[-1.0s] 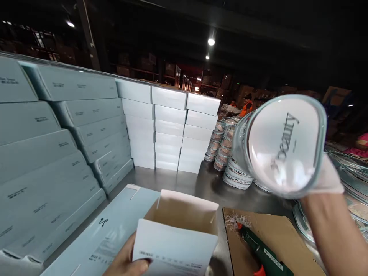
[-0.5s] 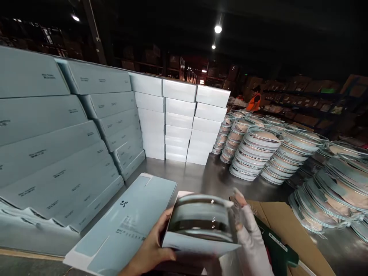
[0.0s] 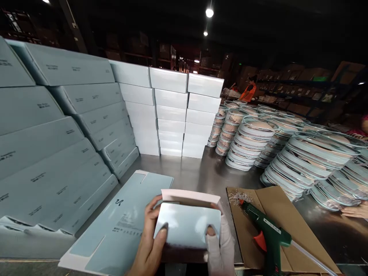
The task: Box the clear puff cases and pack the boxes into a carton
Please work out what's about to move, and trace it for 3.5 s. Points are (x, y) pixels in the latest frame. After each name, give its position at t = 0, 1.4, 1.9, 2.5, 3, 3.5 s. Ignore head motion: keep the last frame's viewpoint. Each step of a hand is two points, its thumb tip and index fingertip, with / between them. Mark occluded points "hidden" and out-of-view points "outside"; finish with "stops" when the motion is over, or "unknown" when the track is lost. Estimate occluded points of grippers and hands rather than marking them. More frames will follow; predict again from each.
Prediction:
light blue product box: (189, 228) (198, 214) (195, 219) (192, 230) (190, 232) (181, 220)
green hot glue gun: (270, 232) hidden (242, 226) (263, 231) stops
left hand: (158, 220)/(164, 210) (190, 226)/(193, 205) (185, 226)/(185, 203) (170, 247)/(179, 218) (172, 243)/(164, 221) (158, 212)/(163, 204)

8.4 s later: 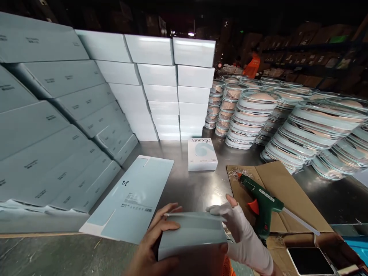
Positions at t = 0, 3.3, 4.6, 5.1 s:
light blue product box: (193, 242) (185, 210) (196, 189) (191, 196)
left hand: (177, 252)/(175, 228) (160, 213)/(167, 203) (186, 204)/(189, 186) (183, 205)/(181, 185)

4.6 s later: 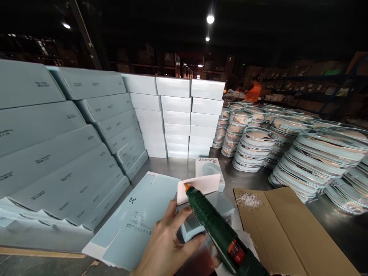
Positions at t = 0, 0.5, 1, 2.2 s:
light blue product box: (206, 215) (200, 222) (196, 234) (214, 230)
green hot glue gun: hidden hidden (273, 226) (265, 221)
left hand: (196, 230)/(198, 210) (192, 232)/(190, 209) (179, 259)/(187, 227) (172, 212)/(172, 197)

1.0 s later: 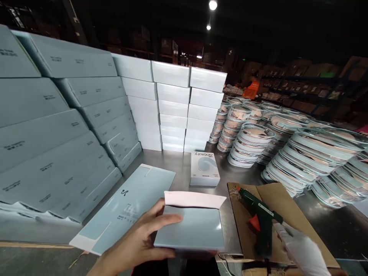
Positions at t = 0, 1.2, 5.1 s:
light blue product box: (191, 226) (210, 222) (206, 159)
light blue product box: (128, 207) (128, 207) (186, 244)
left hand: (173, 250)/(182, 219) (167, 205)/(166, 189) (172, 264)/(174, 233)

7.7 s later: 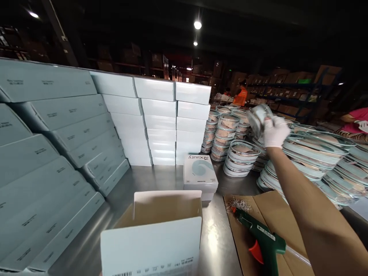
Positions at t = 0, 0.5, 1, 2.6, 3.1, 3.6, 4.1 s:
light blue product box: hidden (187, 264) (171, 262) (187, 236) (182, 243) (176, 251) (174, 261)
green hot glue gun: (262, 236) (262, 236) (262, 236) hidden (247, 252) (254, 242) (253, 242)
clear oval puff case: (260, 121) (204, 216) (171, 250) hidden hidden hidden hidden
right hand: (261, 117)/(261, 119) (225, 199)/(219, 194) outside/(189, 232) unknown

